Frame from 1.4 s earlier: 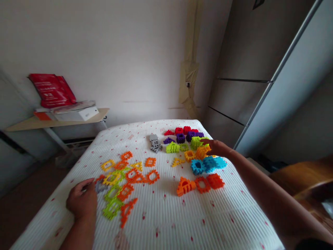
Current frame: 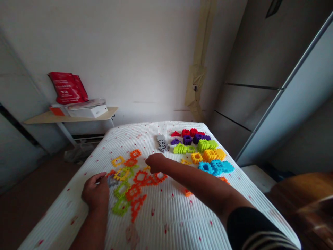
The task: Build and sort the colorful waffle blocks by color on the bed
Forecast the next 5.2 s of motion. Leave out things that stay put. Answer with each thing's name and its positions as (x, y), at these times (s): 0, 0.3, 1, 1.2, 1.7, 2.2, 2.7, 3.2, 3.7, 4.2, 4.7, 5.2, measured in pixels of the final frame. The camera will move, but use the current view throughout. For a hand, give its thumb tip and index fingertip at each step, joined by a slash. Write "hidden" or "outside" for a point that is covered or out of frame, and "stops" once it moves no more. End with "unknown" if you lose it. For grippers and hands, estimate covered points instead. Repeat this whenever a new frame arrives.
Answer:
yellow triangle waffle block: (159, 159) (169, 155) (181, 157) (176, 158) (167, 169) (178, 155) (183, 162) stops

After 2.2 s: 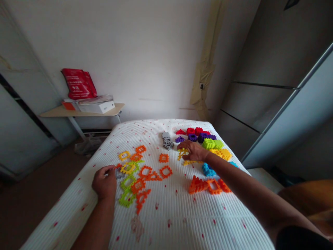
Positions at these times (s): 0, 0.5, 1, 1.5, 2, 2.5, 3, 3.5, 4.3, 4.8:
yellow triangle waffle block: (183, 153) (187, 160) stops
left hand: (111, 169)/(113, 167) (112, 169)/(113, 168) (112, 169)/(113, 168) (112, 169)/(113, 167) (113, 169)/(113, 167) (112, 169)/(113, 168) (111, 170)/(113, 168) (123, 170)/(122, 168) (126, 171)/(121, 172) (131, 169)/(127, 170)
right hand: (184, 158)/(177, 150) (191, 163)/(185, 156) (190, 166)/(183, 157) (189, 166)/(182, 159) (190, 165)/(182, 156) (191, 165)/(184, 156) (191, 164)/(183, 156) (185, 171)/(178, 162) (169, 199)/(165, 186) (169, 184)/(165, 176)

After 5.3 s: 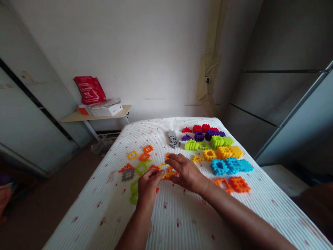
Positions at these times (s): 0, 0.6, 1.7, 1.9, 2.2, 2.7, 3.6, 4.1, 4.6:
yellow square waffle block: (167, 171) (208, 148) (212, 150) (211, 152) hidden hidden hidden hidden hidden
yellow square waffle block: (133, 156) (133, 156) (133, 156) (133, 156) (133, 156) (132, 154) (173, 168) (201, 146) (210, 151)
left hand: (163, 170)/(160, 173) (158, 170)/(156, 171) (157, 171)/(155, 171) (157, 170)/(155, 171) (144, 165)/(143, 164) (135, 157)/(132, 152) (172, 171)/(169, 160) (160, 173)/(158, 162) (138, 173)/(134, 169)
right hand: (171, 177)/(165, 163) (205, 156)/(199, 144) (215, 158)/(206, 148) (215, 155)/(207, 145) (215, 148)/(208, 138) (207, 155)/(199, 142) (178, 173)/(170, 161) (205, 152)/(198, 140) (215, 155)/(208, 145)

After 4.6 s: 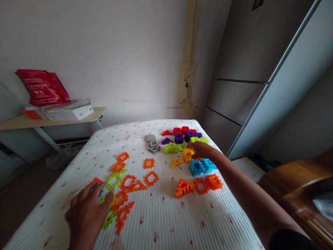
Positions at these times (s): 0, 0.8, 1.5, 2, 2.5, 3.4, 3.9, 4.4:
orange square window block: (149, 163) (149, 163) (149, 163) (148, 163) (148, 163) (161, 175) (167, 177) (167, 177)
left hand: (107, 189)/(103, 184) (106, 191)/(105, 185) (142, 170)/(139, 169) unknown
right hand: (193, 157)/(187, 148) (194, 157)/(187, 150) (192, 145)/(188, 136) (206, 146)/(204, 136) (213, 144)/(211, 135) (171, 182)/(161, 169) (171, 182)/(164, 171) (171, 183)/(166, 169)

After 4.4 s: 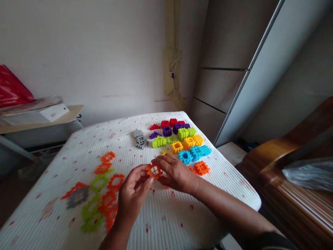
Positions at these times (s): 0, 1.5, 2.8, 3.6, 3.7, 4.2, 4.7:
orange square window block: (155, 171) (204, 167) hidden hidden hidden hidden hidden
orange square window block: (102, 168) (102, 168) (98, 169) (135, 173) (136, 173) (170, 166) (205, 164)
left hand: (152, 177)/(146, 165) (107, 178)/(106, 173) (95, 172)/(100, 169) (131, 182)/(132, 181) (131, 181)/(132, 181) (120, 180)/(123, 175) (122, 179)/(122, 176)
right hand: (159, 176)/(152, 163) (211, 171)/(201, 161) (158, 181)/(153, 179) (140, 180)/(136, 167) (141, 180)/(136, 167) (175, 174)/(169, 156) (210, 169)/(200, 158)

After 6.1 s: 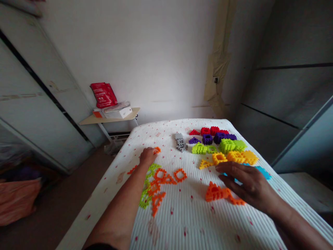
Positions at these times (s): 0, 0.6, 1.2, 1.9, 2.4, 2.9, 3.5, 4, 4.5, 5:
orange square block with round hole: (157, 150) (170, 164) (185, 178) (264, 191) (261, 192) stops
left hand: (158, 154)/(158, 152) (165, 165)/(164, 168) (181, 182)/(183, 184) (177, 184)/(178, 181) (174, 183)/(175, 181) (173, 183)/(176, 182) (175, 184)/(176, 182) (173, 184)/(174, 181) (147, 178)/(146, 175) (180, 183)/(179, 173)
right hand: (225, 178)/(216, 172) (190, 176)/(186, 163) (190, 188)/(184, 171) (275, 202)/(259, 181) (272, 202)/(256, 182) (283, 207)/(265, 186) (263, 202)/(266, 205) (261, 202)/(268, 208) (261, 203)/(264, 203) unknown

